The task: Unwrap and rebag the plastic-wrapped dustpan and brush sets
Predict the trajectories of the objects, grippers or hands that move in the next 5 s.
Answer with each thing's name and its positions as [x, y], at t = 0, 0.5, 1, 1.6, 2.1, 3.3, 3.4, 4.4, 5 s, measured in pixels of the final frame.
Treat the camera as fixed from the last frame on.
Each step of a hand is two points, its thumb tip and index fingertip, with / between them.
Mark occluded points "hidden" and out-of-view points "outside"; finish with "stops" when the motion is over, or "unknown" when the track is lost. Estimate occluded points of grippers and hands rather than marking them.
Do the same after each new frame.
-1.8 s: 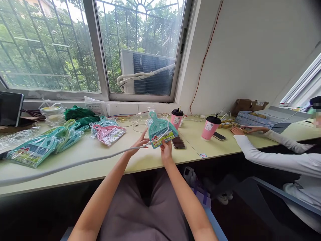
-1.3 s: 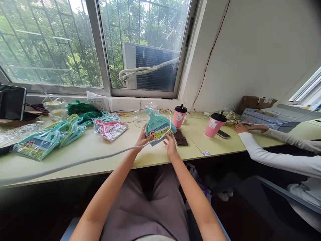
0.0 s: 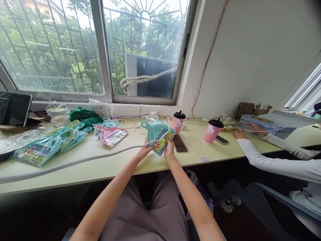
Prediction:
teal dustpan and brush set in clear plastic bag: [159, 136] [158, 142] [156, 145] [154, 145] [157, 143] [156, 144] [157, 145] [154, 143] [158, 133]
left hand: [157, 145]/[155, 135] [159, 137]/[159, 128] [159, 134]/[160, 134] [158, 132]/[159, 132] [141, 131]/[144, 130] [148, 143]/[152, 131] [147, 144]/[152, 132] [138, 129]/[147, 128] [150, 142]/[151, 133]
right hand: [166, 137]/[166, 135] [160, 139]/[162, 137] [161, 137]/[161, 138] [157, 138]/[158, 139] [163, 139]/[163, 138] [159, 140]/[163, 137] [159, 141]/[162, 137] [163, 139]/[164, 139] [162, 136]/[160, 136]

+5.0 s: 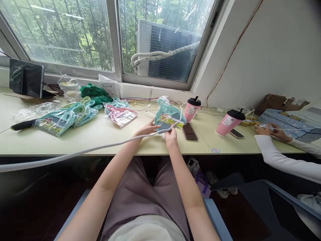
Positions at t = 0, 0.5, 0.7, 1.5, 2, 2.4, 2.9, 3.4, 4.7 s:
left hand: [160, 126]/[162, 117] [164, 132]/[164, 117] [162, 127]/[160, 115] [161, 119]/[164, 116] [159, 117]/[162, 118] [159, 117]/[162, 120] [163, 122]/[162, 122] [160, 118]/[159, 121] [154, 119]/[153, 120]
right hand: [173, 121]/[170, 121] [169, 126]/[172, 127] [169, 126]/[171, 127] [168, 124]/[172, 124] [169, 127]/[172, 124] stops

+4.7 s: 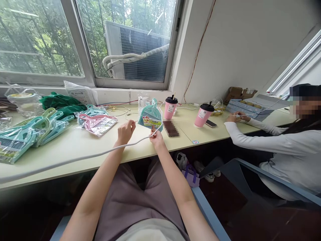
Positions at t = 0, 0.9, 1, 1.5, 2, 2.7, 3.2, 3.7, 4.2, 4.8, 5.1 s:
teal dustpan and brush set in clear plastic bag: [151, 116] [147, 119] [147, 119] [148, 119] [149, 119] [151, 118] [149, 118] [146, 119] [149, 118] [148, 127] [148, 128]
left hand: [133, 123]/[133, 125] [137, 124]/[136, 126] [136, 123]/[136, 128] [134, 124]/[134, 129] [136, 123]/[136, 128] [134, 123]/[134, 126] [138, 127]/[136, 127] [138, 128]/[138, 130] [140, 129]/[141, 131] [144, 133]/[143, 138] [143, 135]/[143, 132]

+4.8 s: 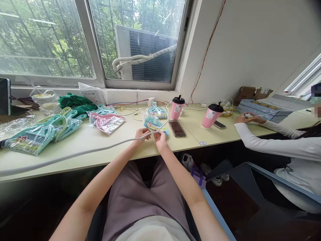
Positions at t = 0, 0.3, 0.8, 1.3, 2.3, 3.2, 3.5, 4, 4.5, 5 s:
teal dustpan and brush set in clear plastic bag: [154, 126] [154, 127] [153, 126] [155, 126] [154, 126] [150, 131] [151, 127] [153, 118] [157, 118] [163, 119]
left hand: [151, 132]/[150, 136] [150, 133]/[150, 131] [145, 138]/[151, 132] [150, 134]/[152, 131] [147, 137]/[155, 132] [148, 123]/[148, 124] [153, 125]/[154, 126] [146, 118]/[145, 120] [145, 121]/[148, 124] [152, 131]/[154, 135]
right hand: [159, 132]/[159, 129] [158, 133]/[158, 130] [158, 129]/[157, 130] [158, 130]/[158, 130] [154, 129]/[157, 131] [152, 133]/[153, 135] [153, 130]/[155, 133] [158, 126]/[159, 130] [161, 126]/[163, 130] [166, 126]/[168, 130]

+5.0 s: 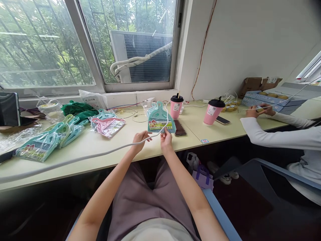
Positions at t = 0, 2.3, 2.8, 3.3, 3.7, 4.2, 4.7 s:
teal dustpan and brush set in clear plastic bag: [160, 119] [143, 132] [142, 132] [142, 131] [146, 121] [148, 121] [149, 122]
right hand: [165, 126]/[167, 130] [150, 127]/[151, 127] [149, 129]/[149, 126] [149, 128]/[157, 125] [154, 122]/[161, 123] [157, 125]/[159, 122] [157, 127]/[161, 124]

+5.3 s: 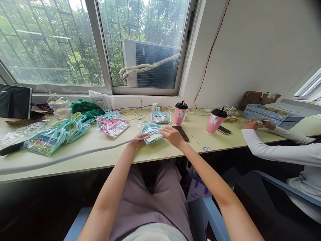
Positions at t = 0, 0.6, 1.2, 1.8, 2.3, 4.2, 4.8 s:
teal dustpan and brush set in clear plastic bag: [152, 132] [150, 131] [148, 128] [143, 129] [140, 134] [144, 132] [143, 134]
left hand: [150, 135]/[150, 131] [145, 127]/[152, 131] [150, 132]/[151, 138] [146, 136]/[150, 140] [149, 141]/[151, 154] unknown
right hand: [164, 137]/[158, 134] [156, 136]/[152, 133] [153, 134]/[149, 132] [148, 134]/[145, 133] [147, 139]/[148, 139] [151, 143]/[148, 141] [154, 142]/[151, 140]

